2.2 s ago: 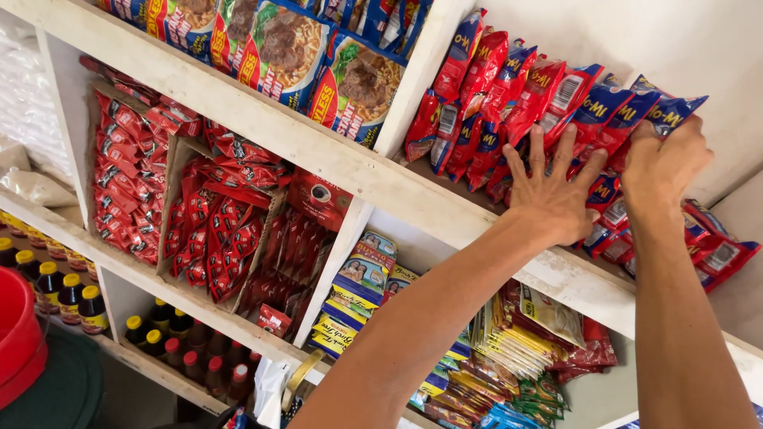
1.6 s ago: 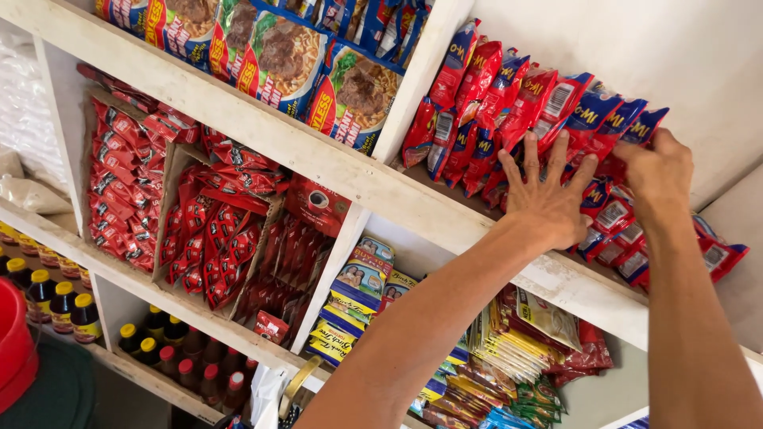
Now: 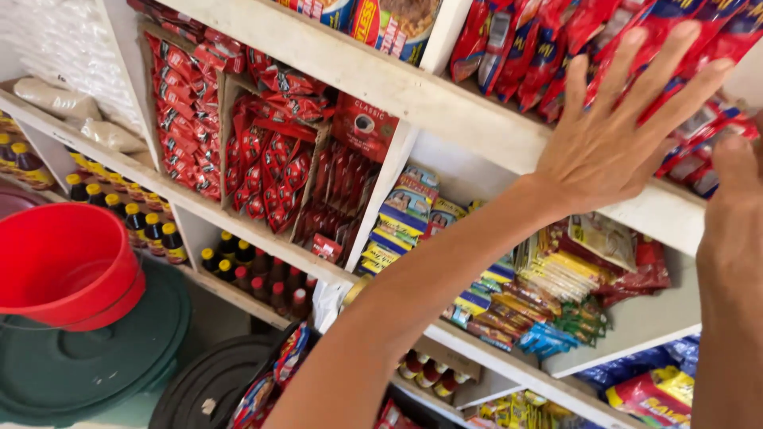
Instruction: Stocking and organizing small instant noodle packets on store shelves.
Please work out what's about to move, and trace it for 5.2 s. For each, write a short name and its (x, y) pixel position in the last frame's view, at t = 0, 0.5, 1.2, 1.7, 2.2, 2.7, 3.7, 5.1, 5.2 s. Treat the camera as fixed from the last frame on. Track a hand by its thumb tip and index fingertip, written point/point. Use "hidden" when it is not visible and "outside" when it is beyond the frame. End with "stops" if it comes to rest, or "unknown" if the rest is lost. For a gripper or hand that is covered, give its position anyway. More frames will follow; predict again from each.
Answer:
red and blue Ho-Mi noodle packet: (290, 354) (290, 354) (290, 354) (290, 354) (290, 354) (311, 276) (323, 298) (353, 342) (354, 342)
left hand: (658, 126)/(710, 73) (472, 281)/(475, 241) outside/(310, 388) outside/(290, 387) (306, 399)/(298, 363) (319, 364)/(319, 339) (333, 396)/(338, 392) (346, 383)/(345, 389) (343, 383)/(343, 392)
right hand: (726, 142)/(724, 125) (574, 286)/(583, 269) (407, 402)/(406, 392) outside outside outside (394, 403)/(370, 418) (406, 411)/(406, 406) (407, 410)/(406, 406)

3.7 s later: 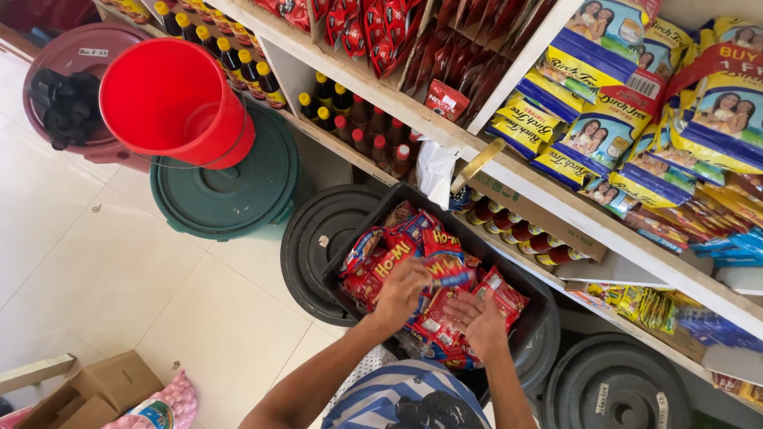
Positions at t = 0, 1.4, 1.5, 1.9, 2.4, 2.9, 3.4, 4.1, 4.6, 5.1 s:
red and blue Ho-Mi noodle packet: (444, 273) (464, 300) (464, 299) (468, 296) (466, 290) (464, 290) (460, 285) (466, 292) (474, 298) (484, 313)
left hand: (423, 283)/(428, 281) (436, 269)/(434, 273) (433, 267)/(432, 276) (438, 270)/(437, 272) (433, 267)/(431, 265) (428, 260)/(432, 261) (420, 254)/(426, 259) (450, 270)/(447, 265) (467, 291)/(464, 269) (470, 271)/(482, 272)
right hand: (487, 289)/(458, 297) (500, 299)/(500, 293) (502, 297)/(501, 293) (508, 294)/(504, 291) (493, 306)/(497, 288) (496, 308)/(495, 289) (491, 304)/(492, 291) (499, 303)/(500, 299) (492, 300)/(496, 284) (526, 295)/(520, 296)

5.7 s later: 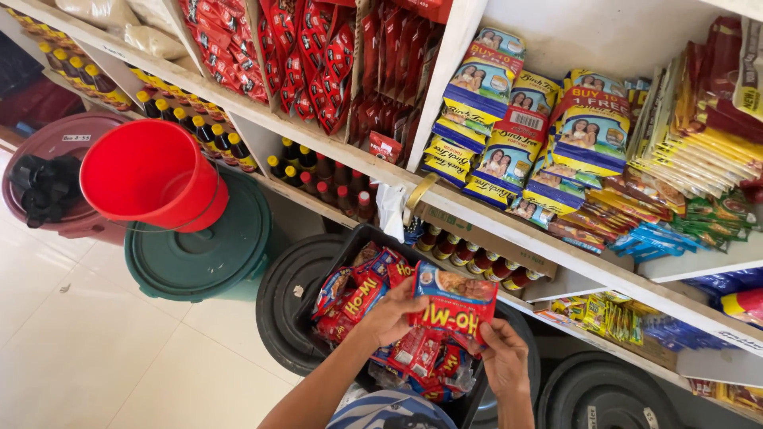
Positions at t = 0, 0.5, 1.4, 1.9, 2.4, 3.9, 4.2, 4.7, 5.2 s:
red and blue Ho-Mi noodle packet: (453, 306) (459, 303) (489, 309) (504, 310) (543, 291) hidden hidden outside outside
left hand: (426, 298)/(431, 276) (425, 315)/(438, 276) (460, 314)/(462, 281) (491, 315)/(499, 273) (526, 259)/(536, 255) outside outside outside outside
right hand: (486, 326)/(480, 322) (502, 324)/(506, 308) (500, 325)/(499, 316) (506, 323)/(512, 304) (546, 307)/(556, 281) unknown

